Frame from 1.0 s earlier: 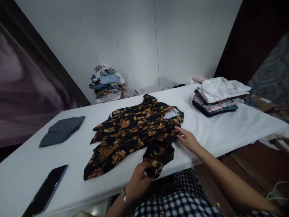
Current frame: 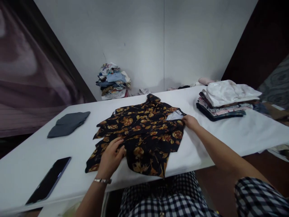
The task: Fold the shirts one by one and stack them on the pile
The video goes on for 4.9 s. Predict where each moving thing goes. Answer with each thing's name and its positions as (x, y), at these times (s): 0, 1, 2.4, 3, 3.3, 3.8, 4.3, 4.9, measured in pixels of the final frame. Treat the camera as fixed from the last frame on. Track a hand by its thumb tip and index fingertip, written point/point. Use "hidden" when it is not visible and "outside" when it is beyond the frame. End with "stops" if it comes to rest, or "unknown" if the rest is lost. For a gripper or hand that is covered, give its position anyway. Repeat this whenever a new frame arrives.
black floral shirt: (141, 130) (142, 132) (138, 130) (141, 123) (141, 111) (139, 125) (134, 129) (137, 119)
left hand: (123, 147)/(124, 142) (141, 162)/(140, 154) (148, 148)/(150, 137) (93, 142)/(97, 139) (82, 111)/(88, 108) (92, 164)/(102, 162) (93, 164)/(99, 162) (102, 126)/(99, 126)
right hand: (183, 121)/(182, 121) (177, 141)/(173, 141) (188, 138)/(185, 135) (180, 114)/(178, 112) (176, 83)/(173, 85) (189, 123)/(187, 119) (186, 125)/(185, 124) (155, 89)/(156, 88)

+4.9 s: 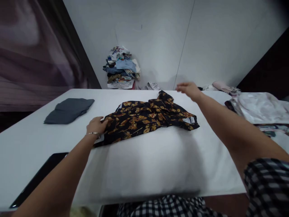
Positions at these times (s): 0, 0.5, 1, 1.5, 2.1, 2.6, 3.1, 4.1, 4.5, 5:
black floral shirt: (147, 118) (147, 118) (153, 128) (162, 129) (159, 129) (156, 131) (157, 133) (159, 131) (160, 131) (158, 133)
left hand: (107, 121)/(104, 120) (114, 139)/(114, 138) (108, 156)/(110, 153) (98, 154)/(99, 157) (95, 156)/(95, 156) (99, 154)/(98, 155) (99, 147)/(99, 149) (116, 128)/(115, 129) (123, 135)/(124, 136) (110, 138)/(111, 137)
right hand: (178, 88)/(178, 87) (195, 124)/(193, 124) (209, 136)/(207, 134) (211, 136)/(211, 136) (212, 136)/(209, 135) (203, 135)/(203, 136) (198, 136)/(196, 133) (175, 126)/(176, 128) (176, 126)/(176, 127) (183, 128)/(181, 129)

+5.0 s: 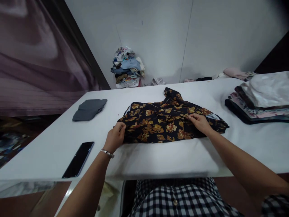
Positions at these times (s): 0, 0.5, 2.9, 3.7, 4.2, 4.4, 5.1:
left hand: (124, 127)/(124, 128) (127, 147)/(126, 145) (124, 158)/(127, 160) (126, 135)/(122, 135) (122, 139)/(119, 138) (121, 133)/(117, 134) (123, 134)/(121, 138)
right hand: (189, 117)/(187, 118) (203, 123)/(199, 124) unknown

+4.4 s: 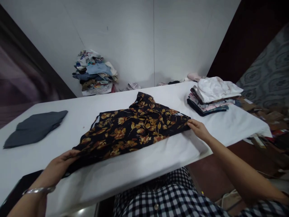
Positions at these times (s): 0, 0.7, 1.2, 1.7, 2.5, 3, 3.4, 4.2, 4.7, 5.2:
black floral shirt: (135, 128) (137, 129) (138, 129) (135, 130) (138, 129) (137, 130) (138, 130) (140, 131) (132, 129) (132, 129)
left hand: (83, 151)/(78, 153) (89, 151)/(87, 156) (88, 149)/(86, 154) (113, 150)/(110, 141) (115, 151)/(112, 142) (107, 135)/(109, 133) (108, 119)/(109, 120) (104, 112)/(106, 112) (105, 129)/(108, 128) (104, 142)/(107, 139)
right hand: (187, 123)/(185, 124) (181, 123)/(181, 124) (181, 123)/(182, 125) (168, 115)/(167, 115) (153, 103)/(154, 104) (163, 117)/(162, 115) (159, 112)/(160, 110) (160, 110)/(161, 110) (164, 119)/(163, 119) (169, 130)/(167, 130)

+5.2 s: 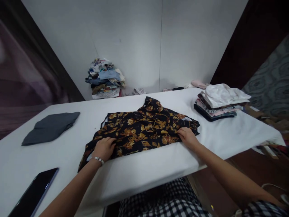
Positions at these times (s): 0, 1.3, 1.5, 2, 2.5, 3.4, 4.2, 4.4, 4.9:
black floral shirt: (142, 131) (149, 126) (148, 127) (150, 128) (149, 126) (147, 129) (147, 132) (143, 133) (143, 133)
left hand: (115, 143)/(118, 139) (151, 105)/(150, 104) (146, 113)/(146, 113) (115, 145)/(114, 140) (109, 134)/(110, 134) (110, 148)/(107, 142) (85, 150)/(85, 148) (107, 149)/(106, 143) (117, 144)/(113, 137)
right hand: (179, 133)/(175, 133) (185, 125)/(182, 118) (186, 126)/(184, 119) (185, 127)/(184, 122) unknown

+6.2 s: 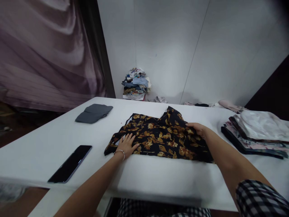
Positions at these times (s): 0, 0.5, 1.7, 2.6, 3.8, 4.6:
black floral shirt: (163, 138) (167, 141) (171, 138) (170, 137) (165, 139) (161, 141)
left hand: (138, 144)/(135, 136) (140, 139)/(138, 136) (145, 119)/(146, 117) (125, 134)/(127, 129) (137, 137)/(133, 132) (148, 143)/(145, 135)
right hand: (186, 123)/(182, 124) (172, 168)/(163, 158) (202, 149)/(199, 143) (205, 157)/(198, 154) (194, 159)/(191, 149) (180, 122)/(180, 119)

